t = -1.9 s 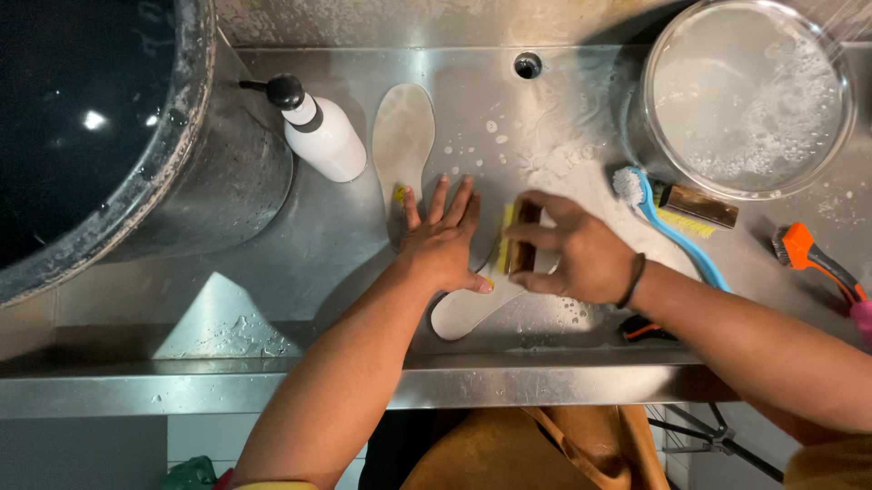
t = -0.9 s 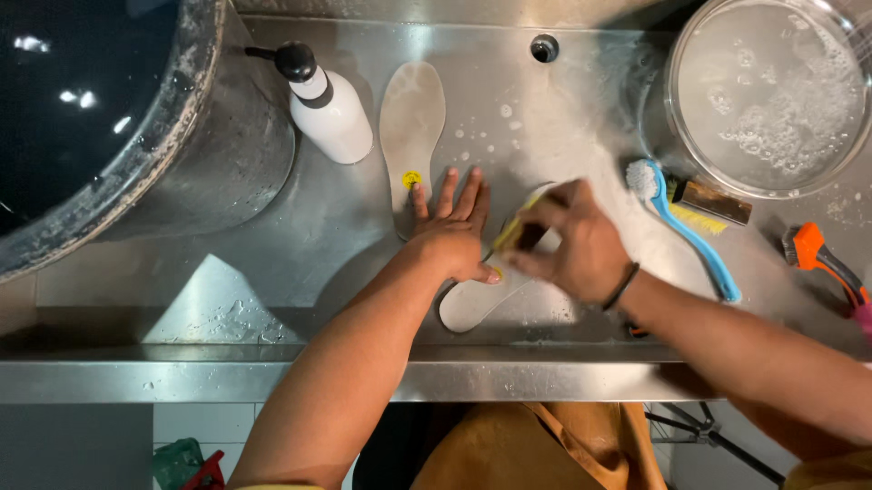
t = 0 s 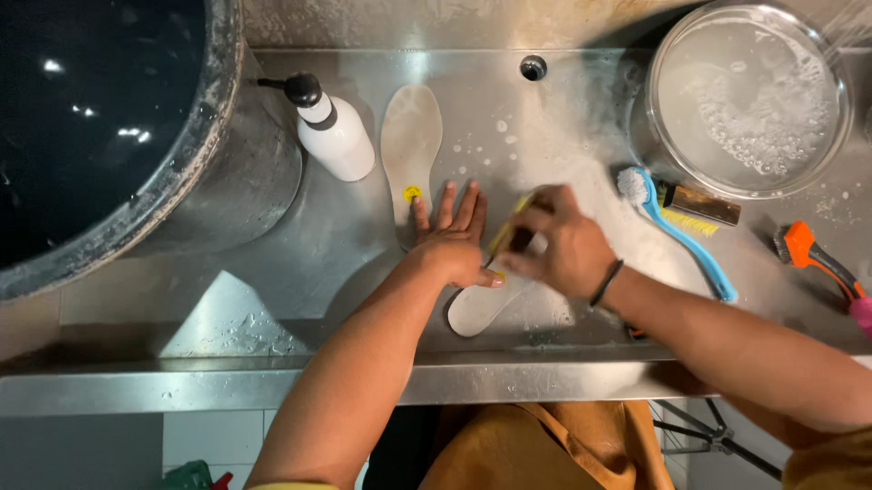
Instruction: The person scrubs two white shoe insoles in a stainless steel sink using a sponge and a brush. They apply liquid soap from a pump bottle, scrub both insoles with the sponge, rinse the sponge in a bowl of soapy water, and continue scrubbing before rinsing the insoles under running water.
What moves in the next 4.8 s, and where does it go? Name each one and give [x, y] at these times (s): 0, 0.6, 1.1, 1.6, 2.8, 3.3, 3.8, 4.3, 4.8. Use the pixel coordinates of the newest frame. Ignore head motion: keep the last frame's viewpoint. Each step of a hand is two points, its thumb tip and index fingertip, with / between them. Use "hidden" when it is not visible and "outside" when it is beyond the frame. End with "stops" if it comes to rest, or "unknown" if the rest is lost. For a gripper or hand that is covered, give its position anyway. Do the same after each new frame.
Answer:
wooden scrub brush with yellow bristles: [516, 227] [522, 216] [552, 172] [693, 85] [530, 218] [539, 169] [515, 213] [539, 180] [533, 206]
white insole with yellow sticker: [505, 269] [510, 265] [516, 248] [520, 246] [503, 248] [503, 238] [496, 236] [499, 230] [497, 224]
left hand: [504, 282]/[479, 199] [505, 275]/[480, 198] [506, 261]/[483, 197] [504, 261]/[483, 196] [483, 288]/[484, 267] [474, 283]/[470, 276] [469, 276]/[475, 253] [461, 275]/[475, 251] [470, 265]/[477, 249]
right hand: [497, 260]/[511, 219] [506, 247]/[515, 207] [529, 198]/[542, 165] [653, 113]/[692, 65] [517, 248]/[515, 215] [530, 201]/[524, 162] [514, 246]/[496, 211] [530, 214]/[530, 186] [514, 234]/[515, 197]

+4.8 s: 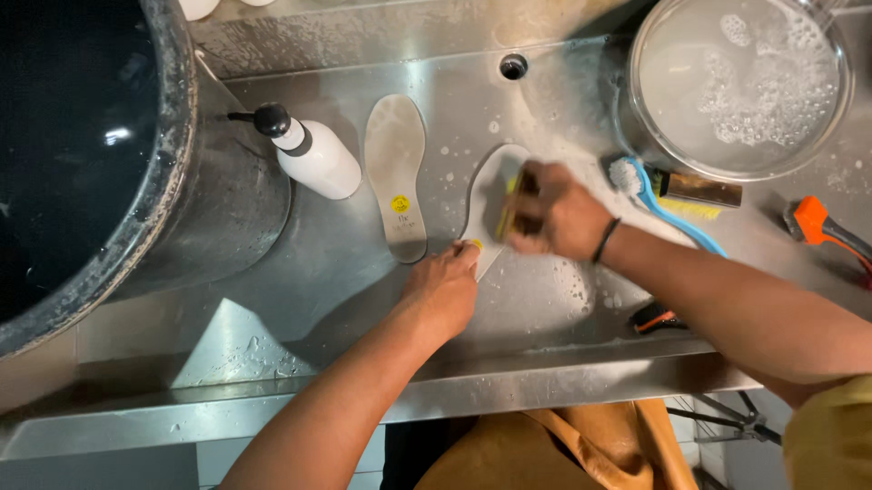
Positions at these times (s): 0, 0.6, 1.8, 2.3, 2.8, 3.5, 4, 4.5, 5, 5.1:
wooden scrub brush with yellow bristles: [519, 206] [504, 220] [546, 165] [507, 242] [548, 156] [526, 159] [515, 206] [518, 170] [663, 63] [713, 73]
white insole with yellow sticker: [485, 227] [484, 242] [486, 248] [479, 251] [488, 240] [485, 240] [483, 240] [485, 235] [492, 234] [494, 234]
left hand: [462, 271]/[468, 254] [457, 284]/[467, 270] [455, 285]/[458, 273] [458, 292]/[460, 271] [466, 303]/[465, 262] [470, 301]/[468, 261] [465, 289]/[468, 260] [460, 287]/[467, 257] [481, 298]/[470, 263] [461, 280]/[468, 265]
right hand: [503, 235]/[501, 199] [487, 253]/[486, 219] [525, 193]/[534, 153] [491, 276]/[492, 233] [525, 181]/[537, 143] [507, 188]/[511, 144] [501, 238]/[498, 196] [504, 203]/[508, 160] [630, 89]/[665, 38] [673, 84]/[717, 56]

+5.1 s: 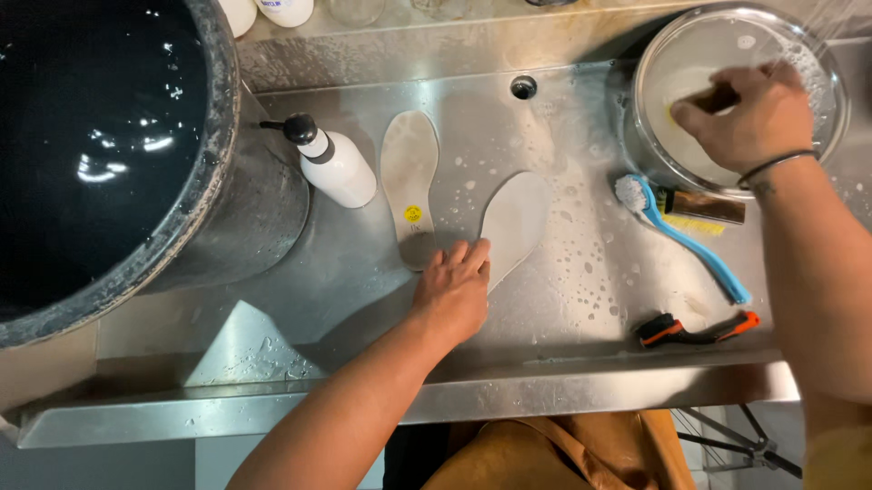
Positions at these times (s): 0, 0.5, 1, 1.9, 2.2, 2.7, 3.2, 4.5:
wooden scrub brush with yellow bristles: [714, 99] [518, 199] [520, 193] [546, 159] [547, 161] [521, 218] [569, 215] [706, 129]
left hand: [470, 290]/[477, 277] [460, 326]/[480, 280] [459, 334]/[479, 281] [463, 330]/[481, 278] [463, 329]/[481, 277] [463, 326]/[481, 276] [469, 296]/[461, 269] [490, 279]/[486, 254]
right hand: [676, 109]/[718, 83] [495, 224]/[504, 190] [501, 217]/[514, 177] [525, 184]/[540, 148] [526, 182]/[541, 149] [508, 251]/[513, 211] [558, 243]/[543, 202] [678, 142]/[727, 101]

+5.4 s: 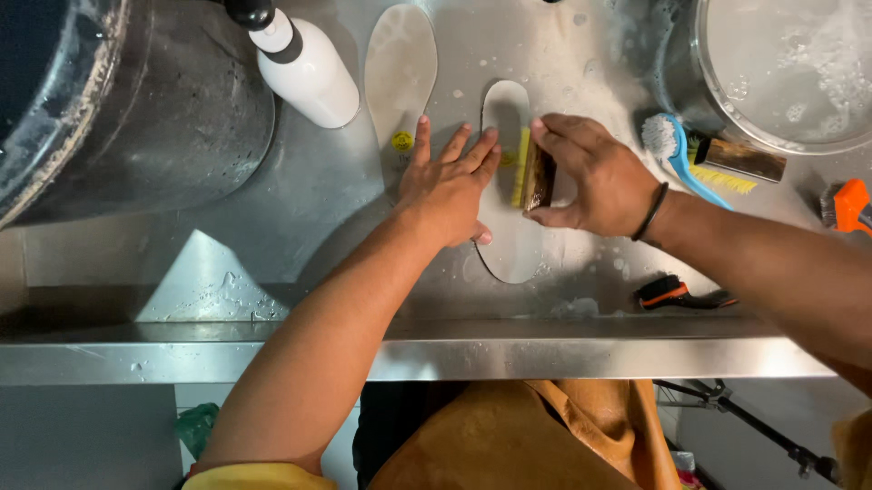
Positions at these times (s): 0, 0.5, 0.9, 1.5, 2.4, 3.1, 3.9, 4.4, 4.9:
wooden scrub brush with yellow bristles: [534, 170] [540, 258] [532, 200] [532, 247] [532, 269] [528, 203] [511, 265] [662, 96] [631, 70]
white insole with yellow sticker: [507, 184] [506, 179] [505, 182] [504, 183] [503, 184] [501, 183] [507, 182] [501, 192] [488, 187]
left hand: [490, 239]/[494, 148] [488, 236]/[501, 146] [484, 238]/[501, 149] [486, 240]/[504, 144] [483, 240]/[498, 149] [488, 240]/[499, 149] [487, 239]/[501, 148] [463, 235]/[503, 157] [482, 254]/[504, 208]
right hand: [530, 219]/[534, 123] [562, 302]/[518, 225] [546, 245]/[527, 159] [553, 294]/[523, 210] [542, 312]/[513, 239] [529, 254]/[529, 170] [512, 307]/[495, 230] [652, 137]/[700, 45] [604, 111]/[661, 25]

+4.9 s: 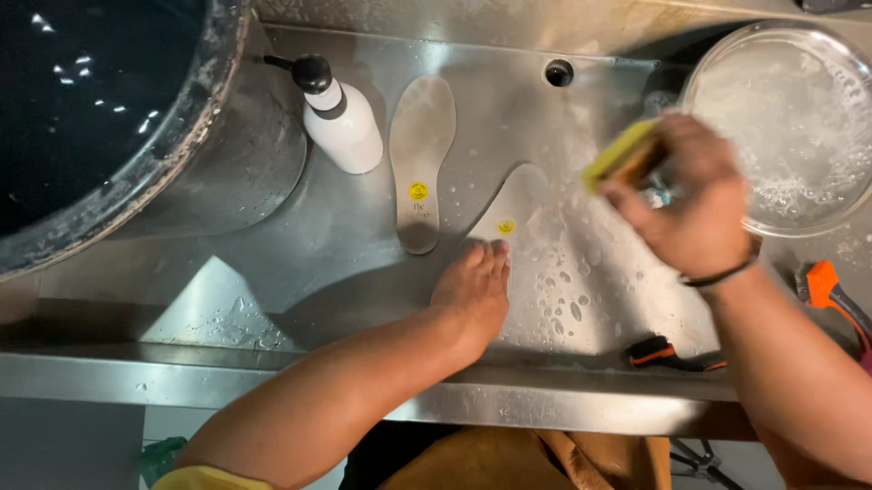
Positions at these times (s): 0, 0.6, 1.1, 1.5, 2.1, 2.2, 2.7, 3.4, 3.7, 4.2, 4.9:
wooden scrub brush with yellow bristles: [628, 158] [522, 216] [577, 165] [559, 194] [543, 235] [543, 224] [534, 308] [547, 255] [537, 281] [534, 276] [535, 298]
left hand: [485, 304]/[508, 263] [481, 328]/[499, 289] [505, 295]/[501, 275] [490, 251]/[507, 232] [482, 252]/[503, 243] [484, 260]/[502, 243] [491, 264]/[507, 250] [500, 270]/[502, 257] [500, 271]/[498, 257] [501, 273]/[505, 258] [505, 273]/[498, 263]
right hand: [604, 188]/[653, 125] [498, 239]/[512, 198] [555, 182]/[582, 146] [558, 240]/[561, 147] [538, 274]/[542, 196] [535, 264]/[546, 187] [527, 346]/[524, 275] [534, 299]/[549, 230] [522, 320]/[528, 254] [519, 314]/[533, 247] [523, 333]/[531, 264]

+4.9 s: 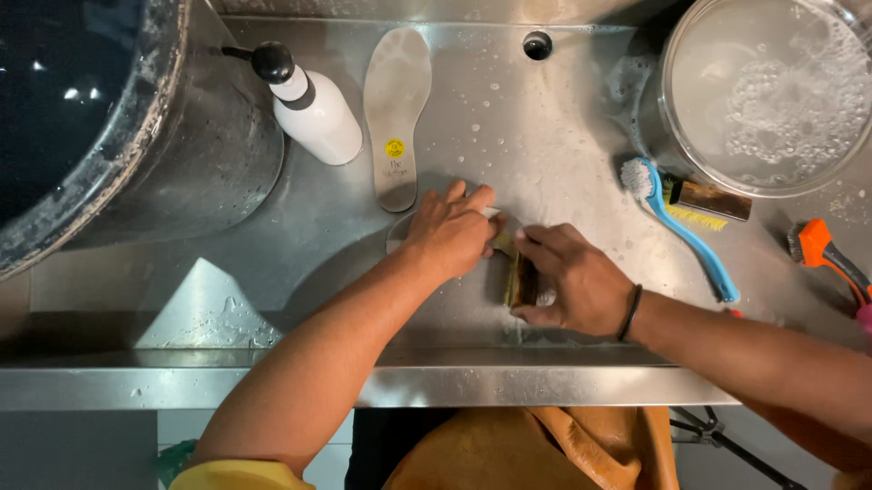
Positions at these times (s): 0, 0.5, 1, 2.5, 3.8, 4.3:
wooden scrub brush with yellow bristles: [522, 275] [528, 236] [544, 267] [528, 189] [765, 101] [617, 138]
white insole with yellow sticker: [480, 235] [482, 231] [482, 233] [480, 255] [528, 210] [493, 221]
left hand: [491, 252]/[484, 243] [490, 250]/[496, 230] [491, 252]/[488, 226] [483, 246]/[485, 210] [498, 225]/[503, 248] [448, 309]/[468, 272]
right hand: [512, 311]/[515, 241] [517, 274]/[534, 199] [526, 306]/[536, 236] [513, 223]/[543, 152] [728, 108]/[799, 110] [587, 179]/[660, 80]

